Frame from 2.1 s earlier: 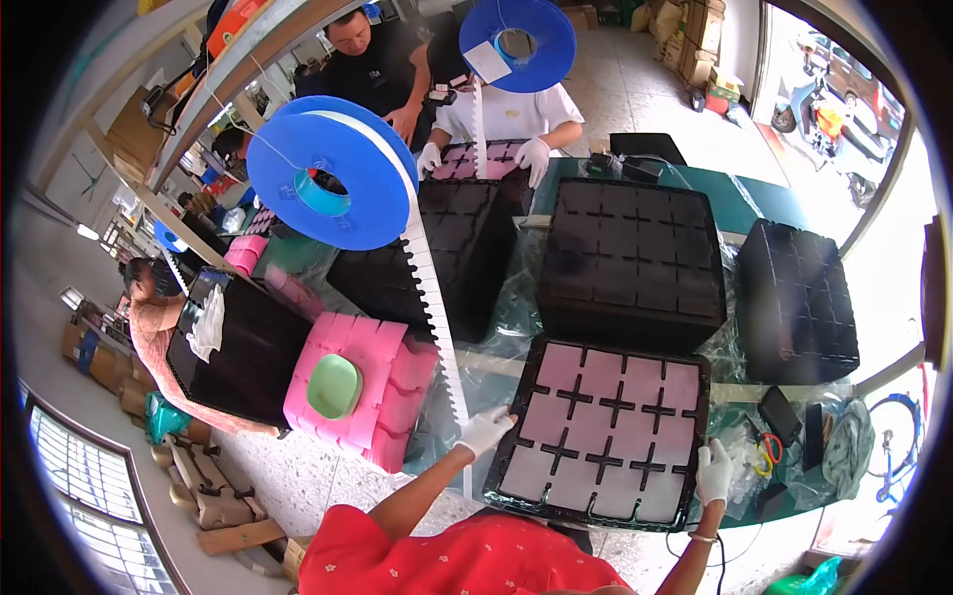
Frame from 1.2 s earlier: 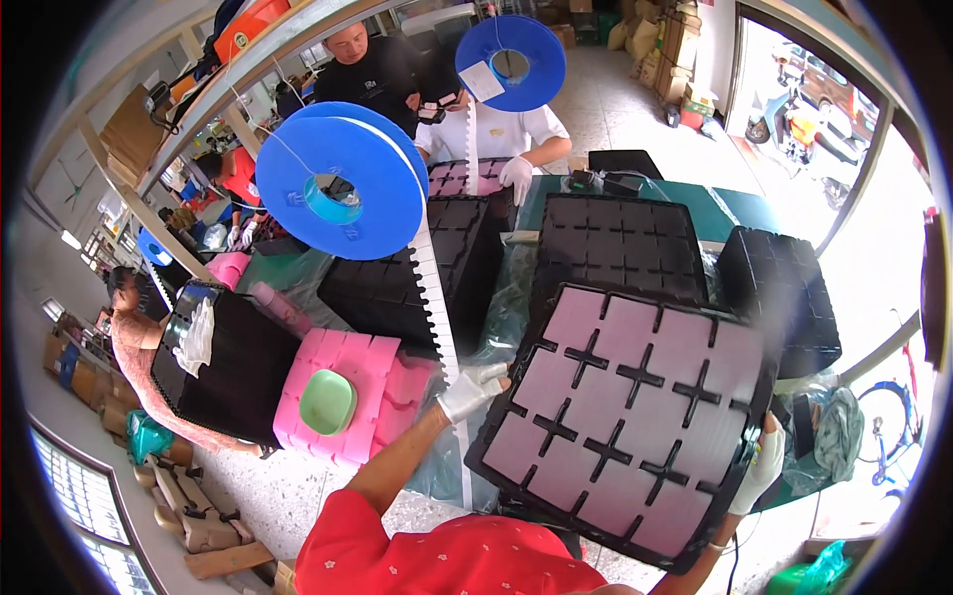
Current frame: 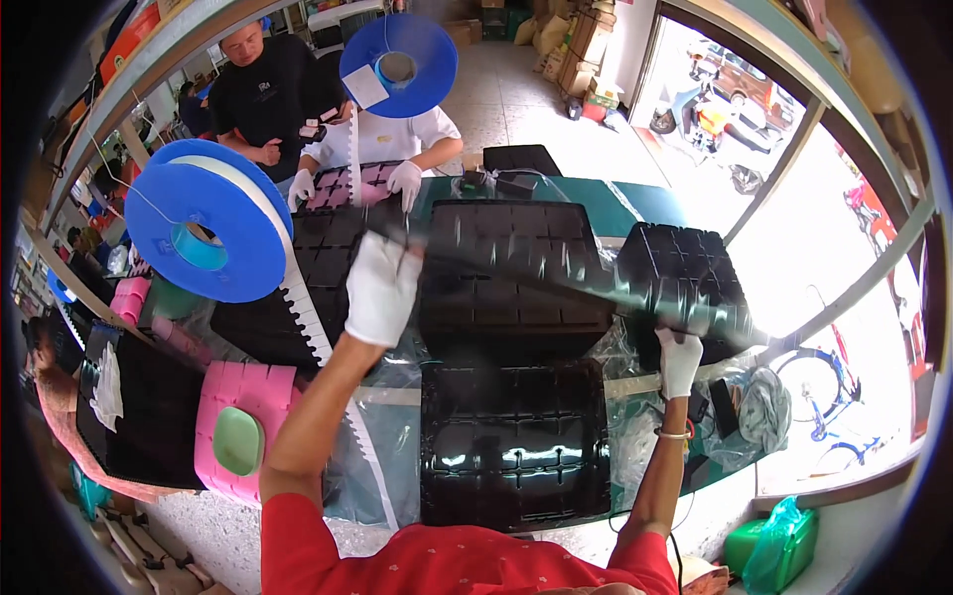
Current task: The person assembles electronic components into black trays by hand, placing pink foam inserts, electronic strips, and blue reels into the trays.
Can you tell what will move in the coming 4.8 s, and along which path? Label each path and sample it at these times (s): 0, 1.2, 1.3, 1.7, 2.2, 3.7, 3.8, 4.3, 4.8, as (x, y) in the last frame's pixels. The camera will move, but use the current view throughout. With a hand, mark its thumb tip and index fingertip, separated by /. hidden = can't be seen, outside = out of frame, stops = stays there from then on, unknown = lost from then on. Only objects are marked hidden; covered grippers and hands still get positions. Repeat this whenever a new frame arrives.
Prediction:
black tray with pink foam insert: (551, 268) (514, 275) (513, 275) (516, 282) stops
white strip of adhesive tabs: (310, 324) (310, 324) (310, 324) (310, 324) (310, 324) (363, 374) (349, 376) (358, 367) (375, 367)
left hand: (415, 248)/(403, 239) (421, 250)/(413, 255) (420, 248)/(412, 251) (480, 327)/(479, 307) (361, 475)/(352, 455) (424, 470)/(432, 458) (430, 469)/(438, 453) (430, 468)/(431, 469) (439, 468)/(437, 468)
right hand: (661, 327)/(663, 323) (601, 282)/(605, 291) (600, 279)/(603, 289) (603, 308)/(605, 300) (414, 436)/(413, 427) (444, 475)/(446, 471) (445, 480)/(446, 472) (465, 476)/(459, 470) (461, 487)/(463, 475)

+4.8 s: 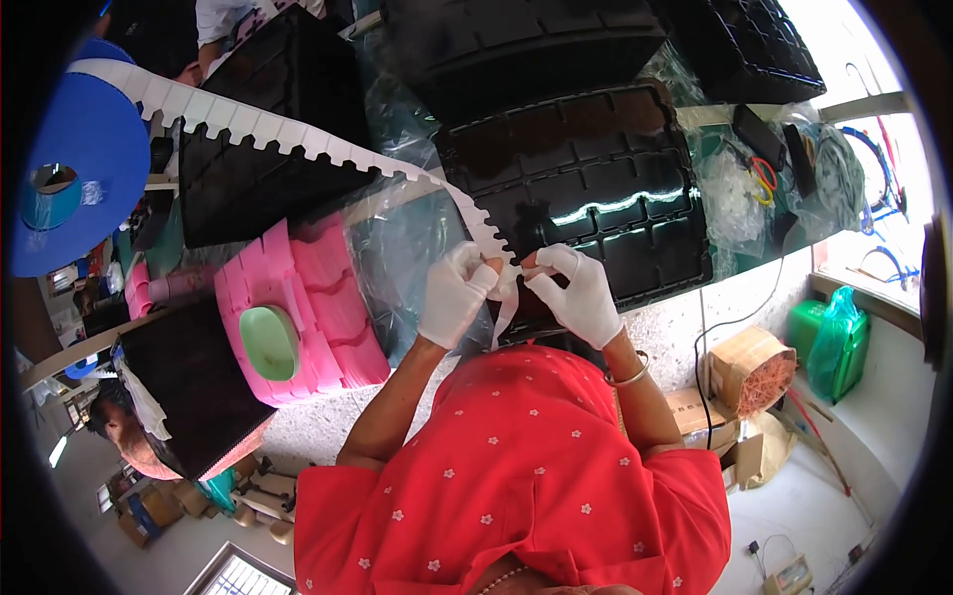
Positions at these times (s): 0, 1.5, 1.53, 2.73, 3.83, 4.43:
white strip of adhesive tabs: (316, 143) (295, 151) (296, 150) (299, 116) (279, 171) (282, 156)
small white adhesive tab: (520, 269) (638, 126) stops
left hand: (498, 264)/(495, 265) (487, 262)/(492, 247) (488, 261)/(493, 247) (503, 246)/(503, 245) (432, 254)/(439, 244) (466, 239)/(471, 244)
right hand: (533, 281)/(532, 264) (644, 126)/(647, 120) (644, 125)/(647, 120) (527, 246)/(529, 229) (497, 153)/(508, 153) (494, 241)/(494, 230)

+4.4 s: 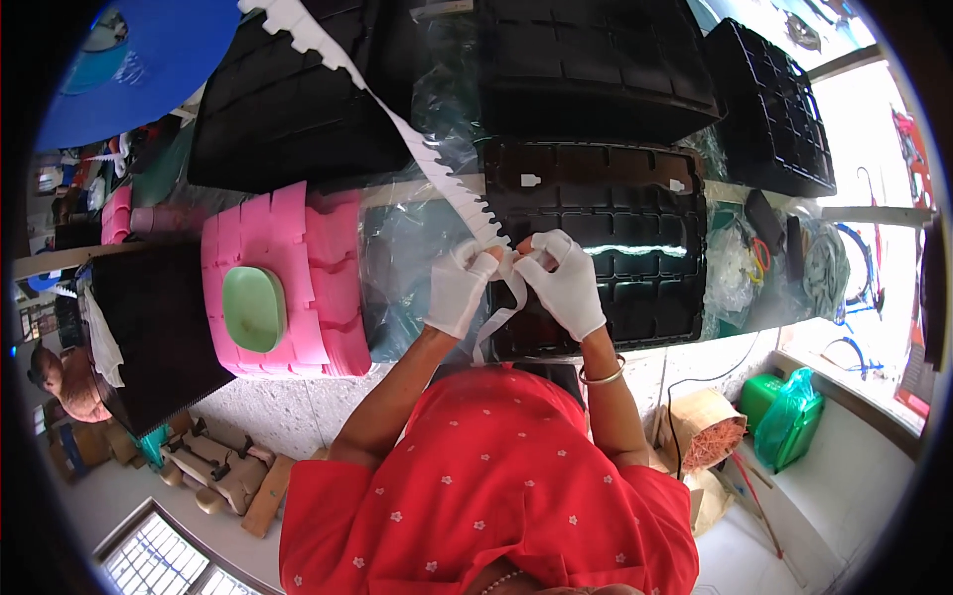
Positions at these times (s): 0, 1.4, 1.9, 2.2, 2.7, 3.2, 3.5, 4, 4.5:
white strip of adhesive tabs: (387, 113) (377, 164) (399, 132) (400, 147) (343, 145) (348, 156) (354, 150) (369, 143) (369, 143)
left hand: (496, 253)/(496, 259) (499, 253)/(500, 238) (530, 269)/(525, 270) (538, 276)/(535, 269) (446, 250)/(451, 242) (429, 275)/(435, 258) (439, 274)/(444, 263) (457, 362)/(446, 332) (524, 361)/(530, 327)
right hand: (524, 263)/(524, 252) (667, 301)/(671, 304) (565, 282)/(568, 267) (556, 288)/(564, 278) (557, 329)/(558, 327) (546, 313)/(545, 314) (545, 311)/(551, 310) (531, 346)/(538, 315) (553, 339)/(556, 317)

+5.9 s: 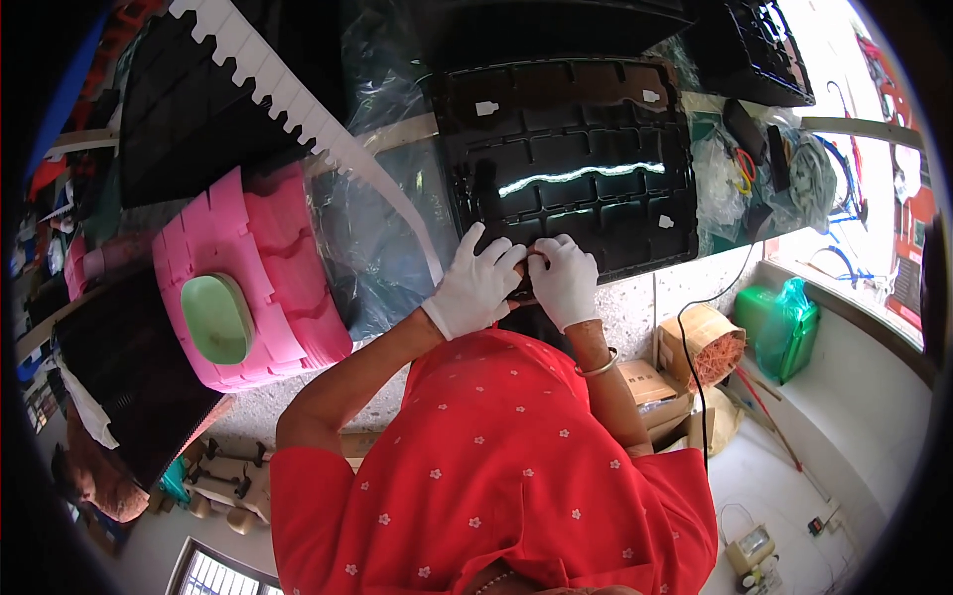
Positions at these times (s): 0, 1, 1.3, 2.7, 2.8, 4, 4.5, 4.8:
left hand: (511, 302)/(518, 267) (515, 300)/(515, 274) (511, 301)/(509, 273) (417, 518)/(620, 496) (488, 578)/(709, 526) (721, 471)/(795, 445) (738, 448)/(794, 437) (462, 491)/(633, 487)
right hand: (534, 252)/(535, 254) (535, 254)/(533, 256) (533, 253)/(534, 255) (721, 221)/(719, 220) (730, 216)/(728, 214) (664, 242)/(668, 225) (658, 237)/(665, 226) (657, 230)/(662, 224)

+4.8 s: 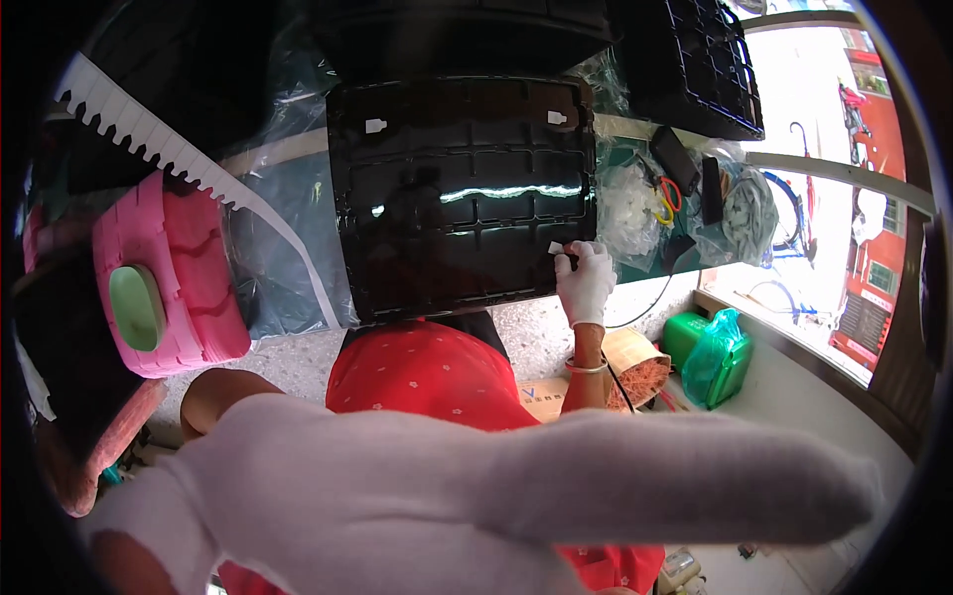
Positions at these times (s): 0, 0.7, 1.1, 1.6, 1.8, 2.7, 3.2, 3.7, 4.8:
left hand: (190, 472)/(333, 524) (520, 303)/(526, 273) (533, 291)/(538, 264) (532, 292)/(537, 266) (529, 299)/(537, 270) (525, 292)/(538, 265) (513, 292)/(533, 260) (511, 279)/(527, 258) (512, 290)/(528, 267)
right hand: (560, 257)/(567, 251) (567, 259)/(568, 254) (567, 260)/(565, 256) (564, 261)/(563, 256) (564, 261)/(564, 256) (560, 254)/(562, 257) (551, 260)/(555, 261) (544, 261)/(547, 262) (563, 258)/(567, 258)

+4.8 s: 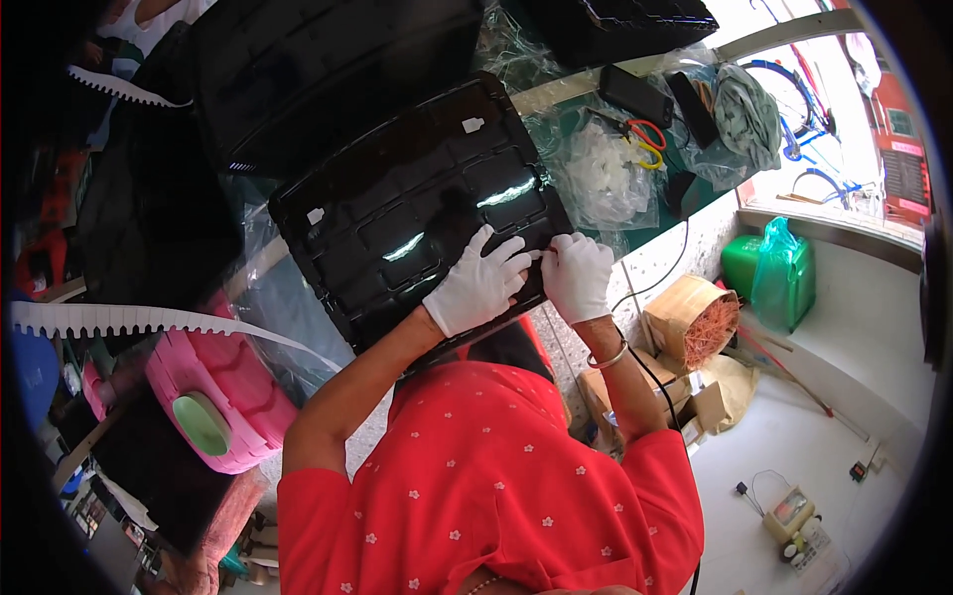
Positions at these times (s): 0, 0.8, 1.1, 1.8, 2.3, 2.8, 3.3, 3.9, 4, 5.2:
left hand: (511, 302)/(518, 275) (516, 299)/(524, 268) (513, 299)/(522, 270) (515, 299)/(522, 268) (516, 298)/(523, 267) (513, 296)/(521, 268) (522, 302)/(525, 268) (530, 248)/(532, 247) (530, 247)/(532, 246) (523, 248)/(524, 247)
right hand: (551, 251)/(555, 249) (544, 259)/(545, 254) (549, 261)/(545, 252) (545, 258)/(549, 250) (572, 238)/(561, 239) (582, 227)/(562, 232) (640, 153)/(643, 147) (567, 267)/(584, 246) (565, 270)/(583, 248) (547, 280)/(560, 262)

